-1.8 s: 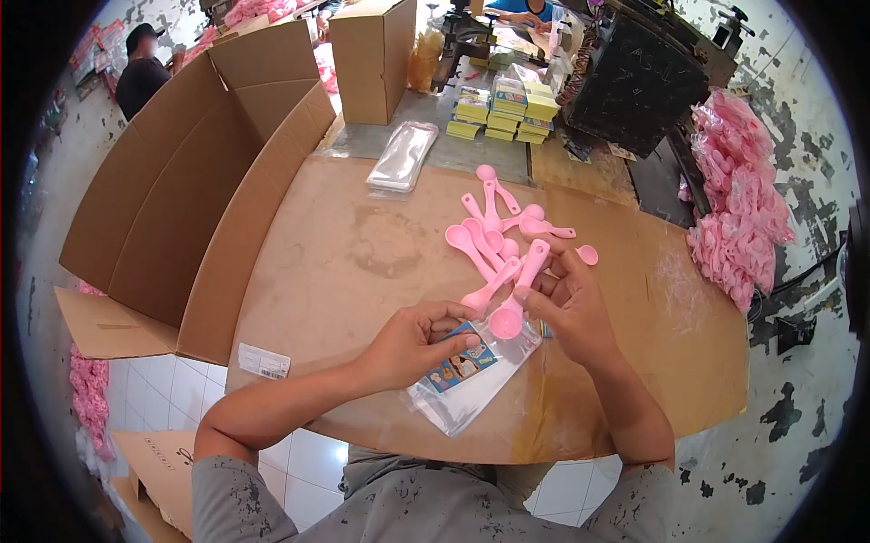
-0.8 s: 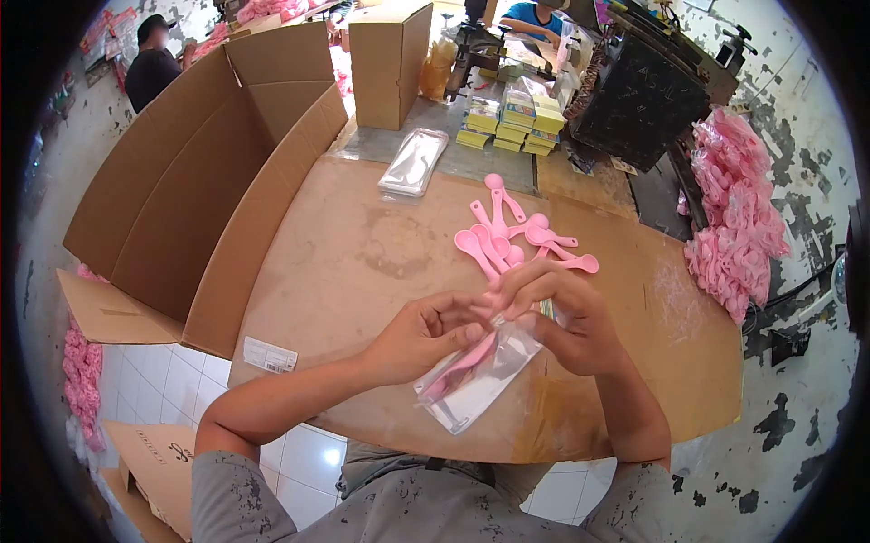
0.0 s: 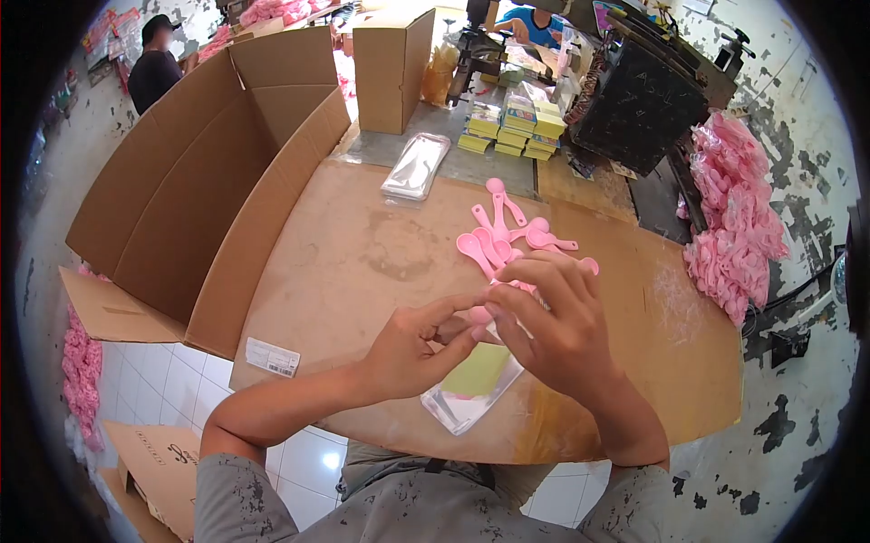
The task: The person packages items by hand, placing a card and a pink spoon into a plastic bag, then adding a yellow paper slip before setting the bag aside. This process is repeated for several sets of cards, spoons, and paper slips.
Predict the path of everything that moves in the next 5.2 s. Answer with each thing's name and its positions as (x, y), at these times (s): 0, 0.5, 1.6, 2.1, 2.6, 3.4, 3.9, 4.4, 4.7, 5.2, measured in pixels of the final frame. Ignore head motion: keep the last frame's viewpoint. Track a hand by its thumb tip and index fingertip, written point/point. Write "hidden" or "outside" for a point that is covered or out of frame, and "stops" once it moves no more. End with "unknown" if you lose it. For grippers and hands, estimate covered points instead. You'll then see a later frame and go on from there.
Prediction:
pink plastic spoon: (475, 364) (452, 390) (468, 392) (474, 392) (486, 387) (488, 394) (496, 374) (268, 94) hidden hidden
clear plastic bag: (476, 361) (476, 362) (476, 354) (481, 356) (490, 354) (493, 361) (497, 341) (252, 122) hidden hidden
picture card with yellow back: (476, 369) (475, 368) (476, 359) (480, 360) (489, 358) (493, 361) (497, 341) (248, 128) hidden hidden
picture card with yellow back: (577, 314) (577, 314) (577, 314) (577, 314) (577, 314) (577, 314) (577, 314) (577, 314) (574, 317) (548, 328)
left hand: (476, 336)/(487, 301) (475, 337)/(492, 303) (470, 324)/(482, 318) (475, 321)/(483, 320) (477, 333)/(486, 321) (474, 334)/(488, 327) (481, 328)/(494, 309) (322, 175)/(353, 167) (484, 353)/(482, 335) (488, 337)/(491, 323)
right hand: (502, 311)/(504, 295) (583, 318)/(589, 314) (696, 308)/(700, 297) (643, 304)/(641, 289) (515, 337)/(508, 325) (526, 343)/(520, 331) (518, 350)/(515, 326) (591, 310)/(592, 290) (583, 321)/(585, 303) (559, 328)/(560, 313)

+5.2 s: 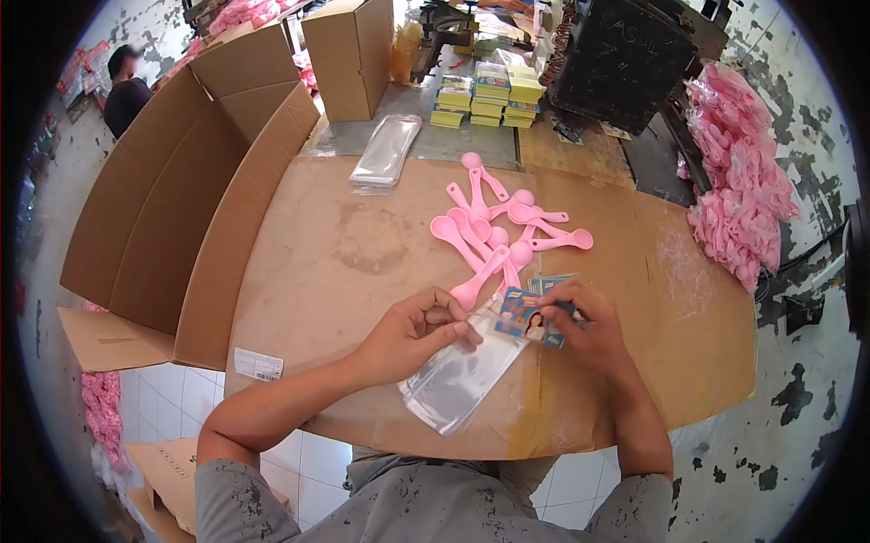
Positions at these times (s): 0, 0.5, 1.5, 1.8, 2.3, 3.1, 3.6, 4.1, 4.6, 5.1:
pink plastic spoon: (478, 280) (478, 280) (471, 273) (503, 291) (442, 358) (418, 401) (470, 335) (452, 358) (437, 376) (424, 390)
clear plastic bag: (455, 364) (454, 362) (435, 341) (437, 347) (447, 363) (420, 403) (453, 342) (431, 362) (438, 369) (435, 350)
picture card with yellow back: (530, 316) (509, 331) (429, 345) (433, 347) (445, 374) (413, 420) (417, 398) (422, 374) (434, 375) (431, 358)
left hand: (464, 331)/(467, 315) (465, 333)/(466, 301) (449, 327)/(454, 283) (451, 336)/(458, 291) (458, 343)/(477, 328) (443, 382)/(476, 365) (456, 370)/(471, 309) (433, 325)/(458, 307) (441, 343)/(452, 300) (432, 311)/(448, 275)
right hand: (548, 313)/(547, 297) (534, 326)/(530, 295) (508, 269)/(498, 258) (543, 271)/(535, 268) (474, 334)/(439, 284) (468, 381)/(452, 369) (484, 317)/(471, 297) (485, 277)/(481, 253) (463, 308)/(461, 292) (725, 272)/(725, 261)

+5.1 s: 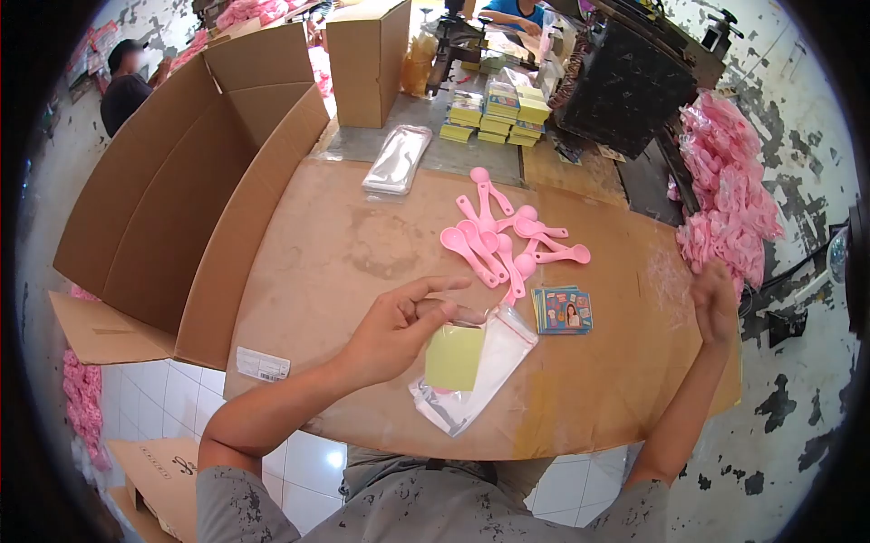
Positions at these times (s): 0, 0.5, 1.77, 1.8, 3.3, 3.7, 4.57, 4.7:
pink plastic spoon: (443, 390) (454, 388) (473, 383) (473, 383) (230, 192) hidden hidden hidden
clear plastic bag: (455, 350) (461, 347) (480, 349) (481, 349) hidden hidden hidden hidden
picture card with yellow back: (454, 357) (461, 352) (480, 354) (481, 354) hidden hidden hidden hidden
picture card with yellow back: (564, 310) (564, 310) (564, 310) (564, 310) (564, 310) (569, 309) (514, 354) (535, 361)
left hand: (454, 313)/(468, 281) (454, 303)/(467, 292) (461, 323)/(473, 312) (462, 324)/(474, 312) (461, 323)/(453, 296) (476, 342)/(471, 325) (462, 318)/(465, 310) (468, 323)/(471, 314)
right hand: (712, 285)/(712, 275) (689, 284)/(688, 273) (508, 323)/(500, 315) (509, 324)/(501, 316) (583, 303)/(582, 283) (587, 305)/(588, 294) (532, 345)/(525, 333) (549, 353)/(541, 342)

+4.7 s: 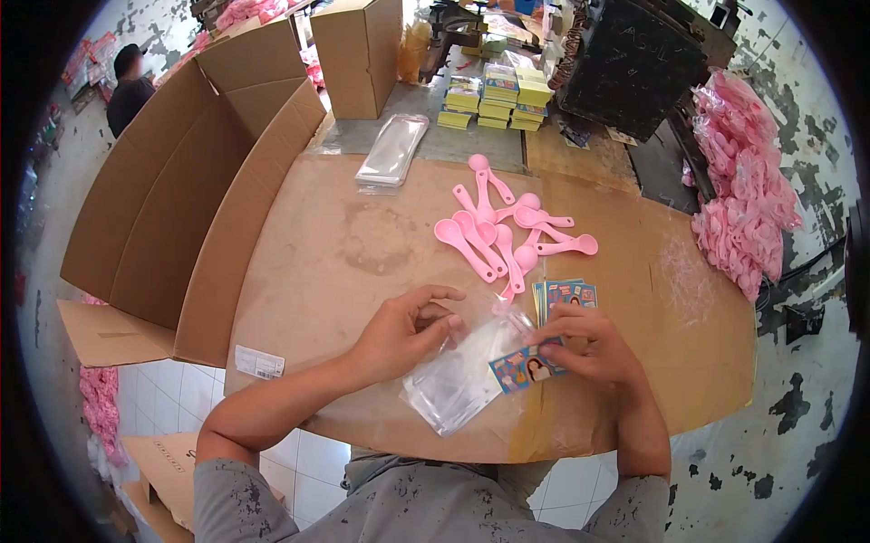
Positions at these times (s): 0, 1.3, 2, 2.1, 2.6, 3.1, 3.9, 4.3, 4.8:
pink plastic spoon: (571, 246) (571, 246) (550, 250) (547, 250) (511, 284) (477, 301) (457, 335) (446, 339) (427, 371)
clear plastic bag: (453, 361) (460, 365) (454, 355) (453, 353) (457, 352) (450, 363) (461, 336) (454, 353) (443, 368)
picture card with yellow back: (527, 365) (499, 342) (447, 360) (445, 358) (446, 357) (440, 367) (429, 373) (420, 378) (417, 385)
left hand: (458, 322)/(463, 312) (467, 343)/(473, 306) (459, 335)/(469, 311) (458, 333)/(468, 314) (458, 332)/(467, 312) (454, 323)/(467, 313) (452, 362)/(471, 319) (443, 338)/(467, 314) (446, 346)/(450, 291)
right hand: (546, 355)/(537, 343) (528, 324)/(525, 305) (553, 266)/(547, 251) (559, 255)/(551, 241) (527, 264)/(524, 238) (506, 285)/(513, 247) (490, 323)/(484, 311) (474, 328)/(472, 310) (460, 324)/(461, 292)

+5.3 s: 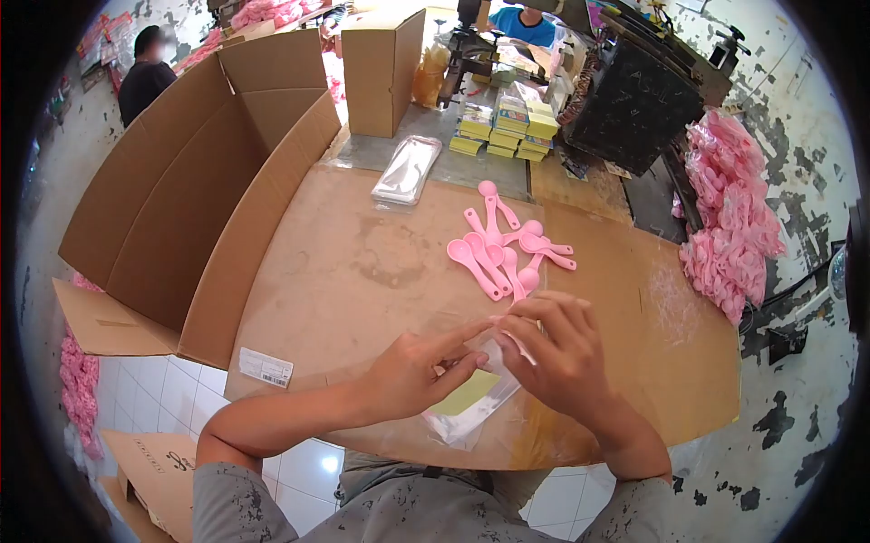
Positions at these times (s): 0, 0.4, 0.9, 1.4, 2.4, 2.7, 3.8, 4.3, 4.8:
pink plastic spoon: (436, 398) (423, 414) (451, 400) (456, 400) (482, 392) (482, 390) (349, 195) hidden hidden
clear plastic bag: (465, 384) (457, 385) (465, 365) (473, 364) (491, 363) (489, 361) (322, 163) hidden hidden
picture card with yellow back: (464, 392) (455, 392) (464, 370) (471, 370) (491, 365) (489, 361) (315, 155) hidden hidden
left hand: (473, 364)/(487, 320) (471, 358)/(483, 320) (459, 327)/(467, 290) (466, 330)/(477, 318) (462, 338)/(476, 326) (464, 342)/(476, 326) (297, 190)/(300, 170) (481, 357)/(479, 318) (475, 356)/(483, 312)
right hand: (511, 342)/(510, 322) (524, 309)/(531, 303) (697, 350)/(697, 339) (594, 340)/(594, 320) (521, 341)/(511, 334) (522, 345)/(512, 337) (623, 347)/(620, 355) (699, 327)/(696, 308) (680, 319)/(679, 317)

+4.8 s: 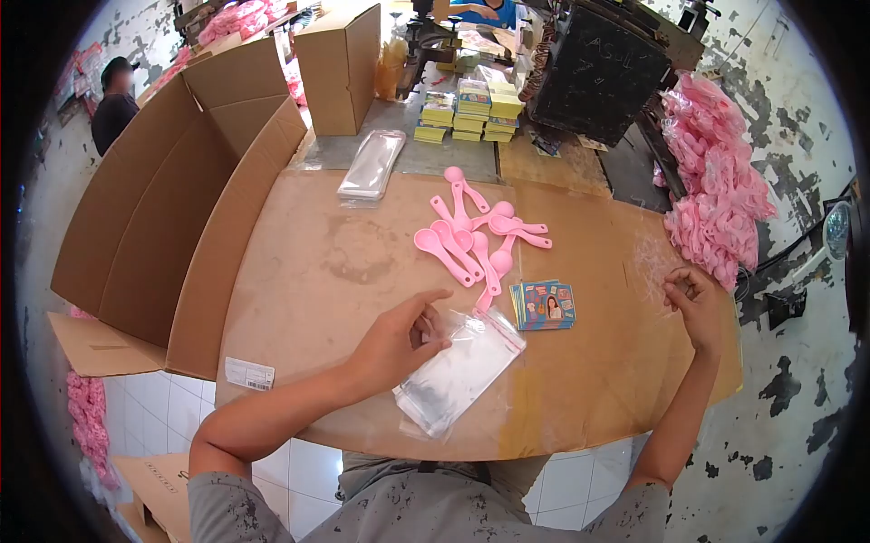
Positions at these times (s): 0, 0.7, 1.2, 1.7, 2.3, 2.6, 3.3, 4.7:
clear plastic bag: (455, 369) (454, 369) (453, 367) (452, 368) (443, 367) (438, 368) (428, 363) (413, 381)
picture card with yellow back: (546, 304) (546, 304) (546, 304) (544, 305) (503, 312) (466, 345) (426, 358) (407, 392)
pink plastic spoon: (454, 246) (454, 246) (454, 246) (454, 246) (454, 246) (454, 246) (454, 246) (417, 377)
left hand: (447, 345)/(451, 299) (439, 336)/(439, 330) (438, 331)/(441, 316) (443, 338)/(449, 313) (447, 346)/(450, 304) (447, 354)/(452, 300) (438, 331)/(440, 289) (432, 341)/(455, 318)
right hand: (667, 290)/(666, 288) (679, 295)/(673, 276) (693, 302)/(693, 288) (561, 313)/(560, 286) (516, 306)/(513, 287) (480, 331)/(465, 313) (471, 264)/(477, 253) (448, 351)/(438, 336)

